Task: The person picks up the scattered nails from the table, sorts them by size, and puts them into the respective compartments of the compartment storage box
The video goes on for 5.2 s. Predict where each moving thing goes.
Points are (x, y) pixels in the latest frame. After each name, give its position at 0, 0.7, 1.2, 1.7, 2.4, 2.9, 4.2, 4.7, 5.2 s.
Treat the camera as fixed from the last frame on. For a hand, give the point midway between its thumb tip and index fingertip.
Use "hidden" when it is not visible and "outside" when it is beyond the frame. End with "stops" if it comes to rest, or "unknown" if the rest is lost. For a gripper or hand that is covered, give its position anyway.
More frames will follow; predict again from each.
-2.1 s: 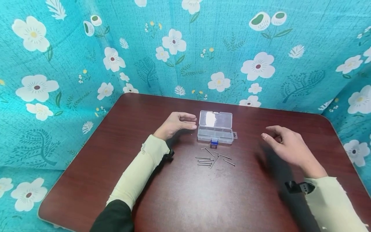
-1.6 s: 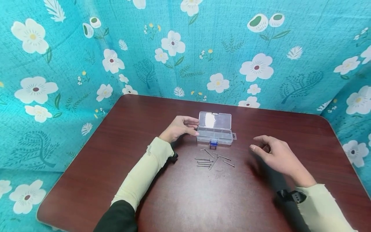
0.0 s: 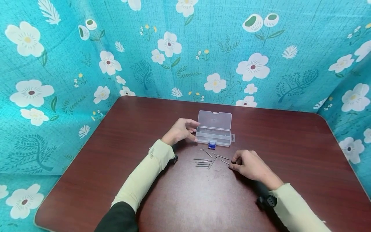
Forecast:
long steel nail: (226, 162) (227, 161) (227, 151) (225, 141) (221, 136) (218, 138) hidden hidden hidden
right hand: (235, 165) (237, 164) (237, 154) (235, 143) (233, 140) (234, 139) (232, 153) (230, 161) (230, 160)

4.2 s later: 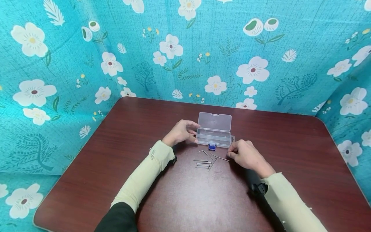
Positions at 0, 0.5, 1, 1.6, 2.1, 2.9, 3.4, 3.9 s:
long steel nail: (222, 159) (221, 159) (221, 158) (222, 152) (223, 143) (222, 138) (219, 140) hidden
right hand: (232, 154) (230, 162) (230, 161) (233, 154) (234, 146) (233, 141) (232, 141) (226, 143)

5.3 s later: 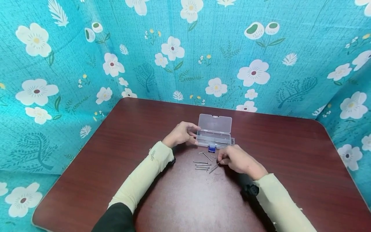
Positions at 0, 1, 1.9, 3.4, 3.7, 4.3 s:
long steel nail: (214, 168) (217, 136) (214, 135) hidden hidden hidden
right hand: (225, 162) (226, 134) (223, 134) (213, 159) (212, 164) (214, 165)

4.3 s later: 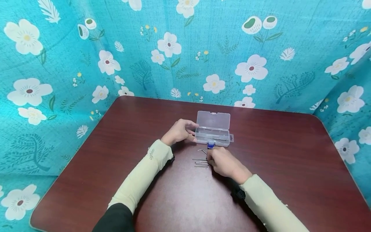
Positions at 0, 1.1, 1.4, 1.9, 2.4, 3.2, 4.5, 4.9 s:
long steel nail: (202, 162) (202, 158) (204, 152) (206, 146) (209, 137) (213, 130) (212, 132) hidden
right hand: (213, 162) (213, 158) (216, 152) (217, 145) (220, 136) (223, 128) (220, 130) (219, 133)

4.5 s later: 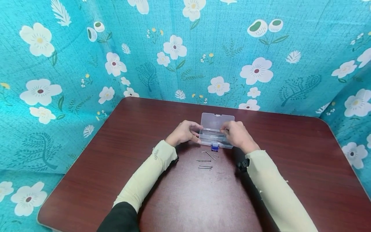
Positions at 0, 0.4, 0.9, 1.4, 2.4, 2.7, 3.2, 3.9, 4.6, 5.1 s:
long steel nail: (204, 160) (204, 160) (204, 160) (204, 160) (204, 160) (205, 156) (207, 152) (211, 141) (216, 132) (217, 131)
right hand: (225, 131) (223, 135) (221, 143) (214, 156) (214, 161) (216, 156) (217, 151) (220, 142) (225, 131) (226, 130)

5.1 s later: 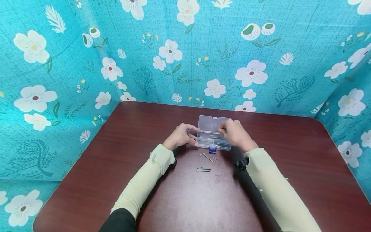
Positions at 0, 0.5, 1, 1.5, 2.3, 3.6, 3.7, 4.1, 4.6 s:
long steel nail: (208, 158) (208, 158) (208, 158) (208, 158) (208, 158) (208, 157) (208, 154) (210, 150) (214, 141)
right hand: (223, 132) (224, 137) (224, 136) (222, 136) (217, 151) (219, 161) (219, 160) (221, 151) (225, 143)

